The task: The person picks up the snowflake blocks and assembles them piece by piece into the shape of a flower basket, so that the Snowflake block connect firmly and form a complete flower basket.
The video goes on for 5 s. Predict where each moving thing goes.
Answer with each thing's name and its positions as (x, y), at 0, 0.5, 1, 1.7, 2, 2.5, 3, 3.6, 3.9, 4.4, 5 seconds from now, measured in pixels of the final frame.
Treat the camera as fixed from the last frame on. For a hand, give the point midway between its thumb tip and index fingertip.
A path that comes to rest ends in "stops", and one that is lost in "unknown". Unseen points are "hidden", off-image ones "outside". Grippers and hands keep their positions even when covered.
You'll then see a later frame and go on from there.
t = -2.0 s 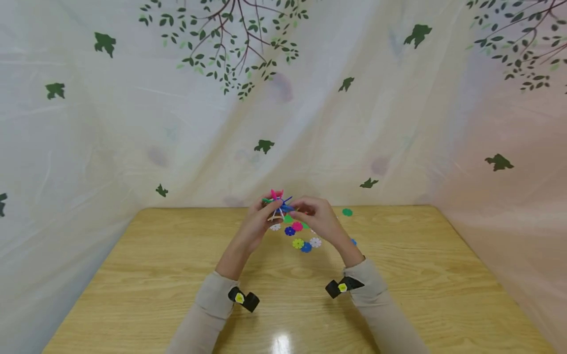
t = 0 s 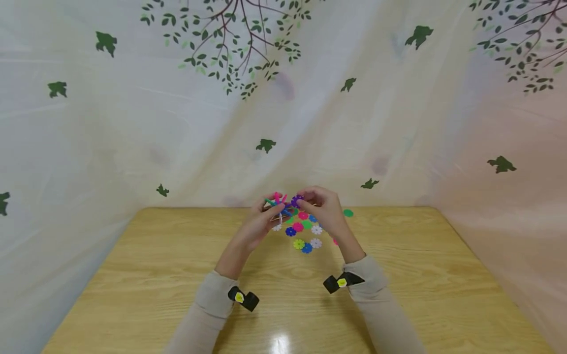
purple snowflake block: (297, 202) (297, 203) (295, 204) (291, 209) (291, 210) (293, 211) (299, 216) (303, 217) (297, 216) (281, 215) (278, 217)
blue snowflake block: (353, 244) (353, 244) (353, 244) (353, 244) (349, 242) (330, 224) (303, 201) (304, 205) (300, 205) (291, 208) (288, 210)
right hand: (298, 199) (299, 201) (296, 201) (329, 233) (348, 242) (330, 224) (302, 198) (301, 202) (298, 203) (306, 215) (339, 242)

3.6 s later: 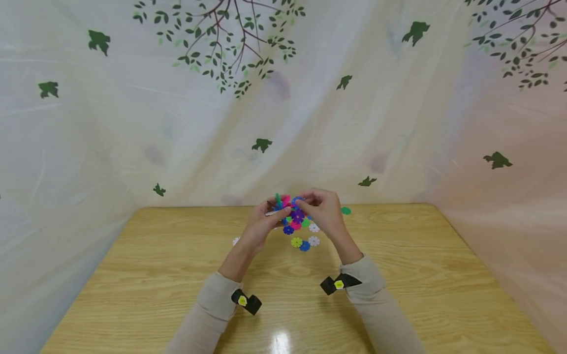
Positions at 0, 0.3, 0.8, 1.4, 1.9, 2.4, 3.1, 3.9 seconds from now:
multicolored snowflake block assembly: (284, 208) (280, 206) (273, 202) (269, 202) (274, 207) (281, 212) (281, 210) (273, 206)
purple snowflake block: (298, 214) (292, 213) (277, 212) (274, 215) (278, 219) (284, 226) (283, 224) (273, 219)
blue snowflake block: (298, 203) (294, 202) (286, 205) (283, 207) (288, 212) (293, 218) (291, 216) (283, 215)
pink snowflake block: (334, 239) (334, 239) (334, 239) (335, 237) (323, 220) (296, 205) (293, 204) (287, 204)
left hand: (289, 204) (284, 199) (277, 196) (275, 195) (280, 200) (285, 204) (285, 203) (278, 197)
right hand: (297, 200) (294, 201) (302, 213) (336, 239) (323, 218) (299, 201) (296, 200) (294, 204)

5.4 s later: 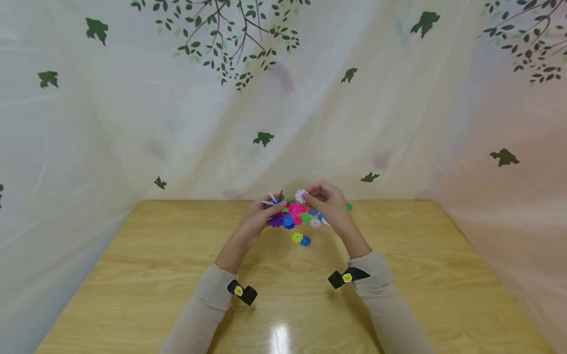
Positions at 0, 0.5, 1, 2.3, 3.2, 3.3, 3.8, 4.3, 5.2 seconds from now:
multicolored snowflake block assembly: (283, 209) (283, 214) (282, 213) (272, 212) (278, 215) (280, 215) (284, 220) (283, 221) (272, 211)
purple snowflake block: (276, 221) (277, 225) (274, 225) (263, 222) hidden hidden hidden hidden (256, 204)
blue snowflake block: (288, 220) (288, 224) (286, 225) (273, 223) (271, 227) (272, 228) (276, 231) (275, 234) hidden
pink snowflake block: (297, 210) (296, 216) (295, 216) (282, 216) (284, 225) (285, 226) (289, 229) (287, 232) (267, 223)
white snowflake block: (301, 196) (297, 200) (293, 200) (284, 204) (292, 214) (293, 216) (298, 221) (297, 224) (279, 223)
blue snowflake block: (306, 241) (306, 241) (306, 241) (304, 244) (310, 207) (307, 205) (299, 209) (295, 211) (289, 213)
left hand: (286, 200) (288, 205) (287, 202) (275, 202) (282, 204) (284, 204) (290, 208) (289, 213) (278, 201)
right hand: (305, 195) (299, 197) (297, 199) (304, 237) (310, 204) (308, 201) (301, 204) (298, 208) (292, 224)

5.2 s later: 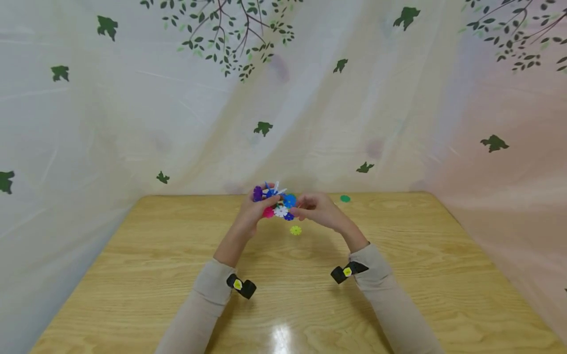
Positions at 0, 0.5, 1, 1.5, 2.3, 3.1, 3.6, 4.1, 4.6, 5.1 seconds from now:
purple snowflake block: (258, 194) (255, 188) (256, 187) (255, 188) (260, 189) (264, 192) (266, 193) (268, 194) (270, 177) (263, 181)
pink snowflake block: (268, 212) (265, 209) (266, 210) (265, 209) (268, 212) (271, 216) (272, 219) (274, 219) (264, 196) (256, 197)
blue snowflake block: (290, 201) (288, 198) (288, 200) (288, 198) (290, 203) (293, 209) (292, 212) (296, 211) (291, 203) (278, 209)
yellow snowflake block: (295, 230) (294, 230) (295, 232) (299, 230) (299, 187) (296, 194) (296, 198) (297, 197) (296, 192) (286, 200)
right hand: (293, 211) (294, 230) (295, 233) (299, 233) (298, 186) (295, 192) (294, 196) (294, 195) (295, 191) (293, 196)

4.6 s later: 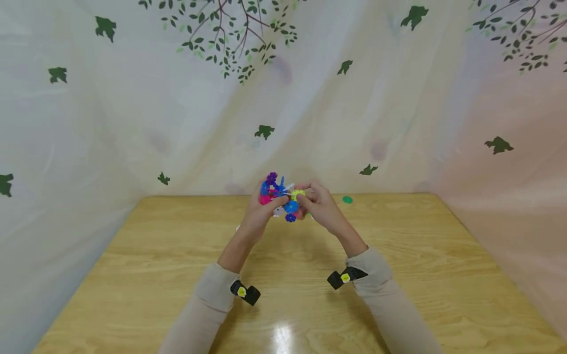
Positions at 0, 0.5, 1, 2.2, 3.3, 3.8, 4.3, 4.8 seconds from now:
multicolored snowflake block assembly: (280, 195) (271, 199) (265, 198) (275, 203) (278, 207) (281, 207) (276, 200) (273, 200)
purple snowflake block: (271, 179) (264, 183) (259, 182) (271, 187) (276, 191) (279, 191) (283, 183) (279, 184)
blue snowflake block: (265, 189) (257, 191) (251, 190) (262, 194) (266, 197) (270, 197) (272, 183) (268, 183)
pink snowflake block: (265, 199) (257, 200) (250, 199) (259, 201) (262, 205) (265, 205) (262, 192) (259, 191)
white snowflake block: (278, 211) hidden hidden hidden hidden hidden (261, 203) (257, 201)
blue snowflake block: (291, 206) (278, 212) (273, 211) (279, 218) (280, 223) (284, 223) (274, 216) (270, 215)
yellow snowflake block: (297, 195) (287, 203) (281, 203) (289, 211) (291, 216) (295, 216) (284, 215) (279, 215)
white snowflake block: (327, 213) (327, 213) (327, 213) (303, 197) (295, 204) (296, 203) (292, 204) (288, 207)
left hand: (282, 185) (276, 190) (271, 192) (282, 197) (284, 200) (288, 200) (281, 191) (276, 190)
right hand: (296, 194) (294, 199) (331, 202) (305, 197) (295, 200) (295, 199) (292, 201) (306, 199)

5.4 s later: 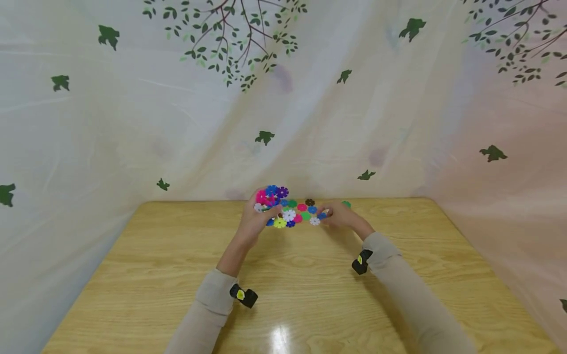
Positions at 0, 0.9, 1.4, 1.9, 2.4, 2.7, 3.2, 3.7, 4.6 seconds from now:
white snowflake block: (259, 207) (258, 208) (261, 210) (263, 210) (264, 211) (264, 211) (260, 208) (264, 200) (271, 184)
blue snowflake block: (270, 222) (271, 223) (273, 225) (274, 226) (275, 227) (275, 227) (270, 223) (270, 216) (285, 183)
yellow snowflake block: (279, 222) (280, 222) (281, 225) (282, 226) (284, 227) (284, 227) (281, 225) (284, 218) (298, 191)
white snowflake block: (315, 220) (307, 214) (297, 203) (295, 204) (295, 207) (295, 206) (294, 204) hidden hidden
right hand: (320, 219) (309, 212) (299, 203) (297, 204) (297, 206) (296, 205) (294, 205) (279, 217) (290, 198)

